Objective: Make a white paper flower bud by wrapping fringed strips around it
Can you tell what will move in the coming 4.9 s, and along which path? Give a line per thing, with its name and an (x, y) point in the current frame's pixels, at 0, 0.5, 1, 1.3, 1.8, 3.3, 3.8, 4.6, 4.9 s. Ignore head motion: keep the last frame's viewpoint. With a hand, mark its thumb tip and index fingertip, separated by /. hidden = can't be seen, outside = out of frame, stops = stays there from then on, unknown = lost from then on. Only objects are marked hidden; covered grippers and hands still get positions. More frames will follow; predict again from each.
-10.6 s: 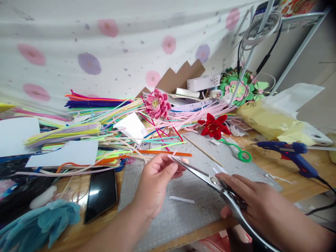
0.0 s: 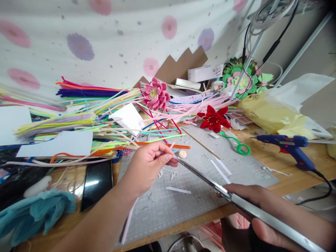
large silver scissors: hidden hidden (223, 192) (226, 188) (225, 164) (224, 153) stops
long pale pink strip: (136, 201) (133, 209) (132, 209) (136, 201) (138, 197) (172, 148) stops
left hand: (173, 154)/(173, 156) (174, 154)/(173, 157) (174, 155)/(174, 157) (173, 152)/(171, 155) (172, 152)/(170, 156) (182, 160)/(181, 158) (179, 158)/(178, 161) (183, 165)/(180, 170) (181, 166)/(179, 171)

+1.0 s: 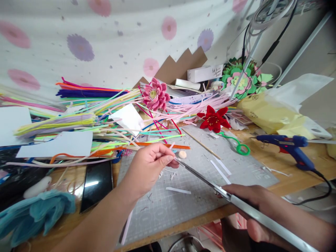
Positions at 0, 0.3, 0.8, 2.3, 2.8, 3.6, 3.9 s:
large silver scissors: (223, 193) (226, 188) (225, 164) (224, 153) stops
long pale pink strip: (132, 210) (136, 201) (138, 197) (172, 149) stops
left hand: (174, 155)/(174, 158) (173, 153)/(171, 155) (172, 152)/(170, 156) (182, 160)/(181, 159) (179, 158)/(178, 161) (183, 165)/(180, 170) (181, 166)/(179, 171)
right hand: (244, 235)/(228, 220) (240, 224)/(219, 202) (233, 187)/(226, 164) (181, 164)/(185, 171) (187, 159)/(180, 153) (186, 161)/(183, 153) (187, 158)/(187, 162)

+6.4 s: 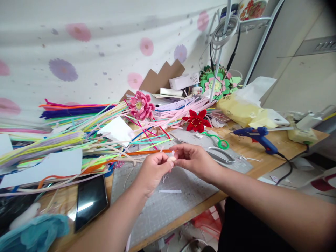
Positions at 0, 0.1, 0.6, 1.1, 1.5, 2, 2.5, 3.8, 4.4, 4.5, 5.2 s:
long pale pink strip: (129, 241) (128, 241) (129, 240) (129, 238) (127, 245) (122, 251) hidden (138, 196) (138, 195) (137, 198) (138, 201)
small cream flower bud: (172, 160) (171, 160) (171, 160) (173, 157) (172, 159) (171, 159) (169, 157) (157, 153) (161, 154) (162, 158) (161, 163)
left hand: (175, 162)/(170, 168) (175, 162)/(169, 168) (175, 159)/(170, 165) (177, 161)/(174, 160) (177, 162)/(174, 164) (175, 161)/(171, 164) (172, 159)/(169, 162) (160, 151)/(155, 151) (164, 154)/(162, 154) (165, 156)/(163, 156) (159, 163)/(164, 163)
right hand: (172, 164)/(168, 152) (171, 163)/(167, 152) (174, 158)/(173, 146) (173, 161)/(173, 153) (173, 163)/(170, 159) (173, 160)/(168, 156) (173, 160)/(166, 157) (184, 149)/(183, 149) (188, 136)/(186, 138) (184, 146)/(182, 148) (166, 178)/(164, 183)

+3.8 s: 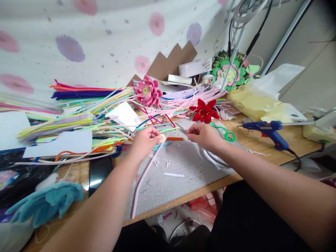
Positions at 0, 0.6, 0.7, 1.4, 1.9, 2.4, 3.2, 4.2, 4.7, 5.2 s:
long pale pink strip: (143, 175) (144, 174) (142, 177) (142, 179) (142, 179) (139, 191) (144, 173) (144, 174) (144, 173) (137, 168)
small cream flower bud: (162, 139) (166, 140) (167, 144) (165, 148) (166, 149) (177, 147) (184, 152) stops
small white paper scrap: (167, 163) (167, 163) (167, 163) (167, 165) (201, 198) hidden hidden hidden hidden hidden
left hand: (166, 137)/(161, 137) (169, 139)/(167, 140) (170, 141)/(168, 141) (163, 149)/(168, 149) (166, 148)/(168, 147) (171, 147)/(172, 145) (159, 138)/(160, 141) (158, 139)/(159, 141) (165, 146)/(161, 144) (159, 140)/(159, 141)
right hand: (189, 137)/(188, 137) (194, 125)/(191, 127) (189, 134)/(188, 136) (169, 163)/(167, 167) (203, 188)/(203, 197) (205, 164)/(200, 169) (182, 129)/(182, 127) (201, 163)/(201, 169) (204, 181)/(201, 187) (178, 177)/(179, 173)

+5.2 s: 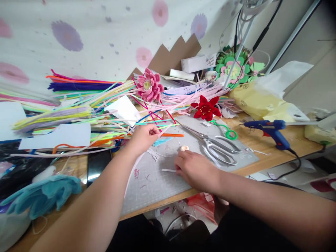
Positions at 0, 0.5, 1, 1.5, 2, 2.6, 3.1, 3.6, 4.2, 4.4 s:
blue hot glue gun: (269, 127) (269, 127) (269, 127) (269, 127) (269, 127) (271, 127) (271, 117) (228, 136) (217, 145) (217, 147)
long pale pink strip: (136, 163) (137, 139) hidden hidden hidden hidden hidden hidden hidden hidden
short white paper strip: (169, 171) (169, 171) (169, 171) (169, 171) (169, 171) (169, 171) (176, 172) (170, 139) (167, 142) (167, 143)
left hand: (159, 136)/(159, 137) (154, 122)/(158, 123) (155, 136)/(159, 137) (169, 154)/(170, 153) (168, 156)/(168, 161) (167, 150)/(172, 149) (171, 169)/(170, 172) (168, 147)/(168, 144) (167, 147)/(165, 149) (167, 148)/(168, 143)
right hand: (177, 173)/(178, 170) (178, 170)/(177, 170) (170, 159)/(169, 157) (174, 149)/(173, 152) (204, 146)/(202, 149) (265, 132)/(274, 134) (254, 123)/(255, 122) (218, 148)/(214, 147) (200, 155)/(206, 152) (200, 155)/(205, 156)

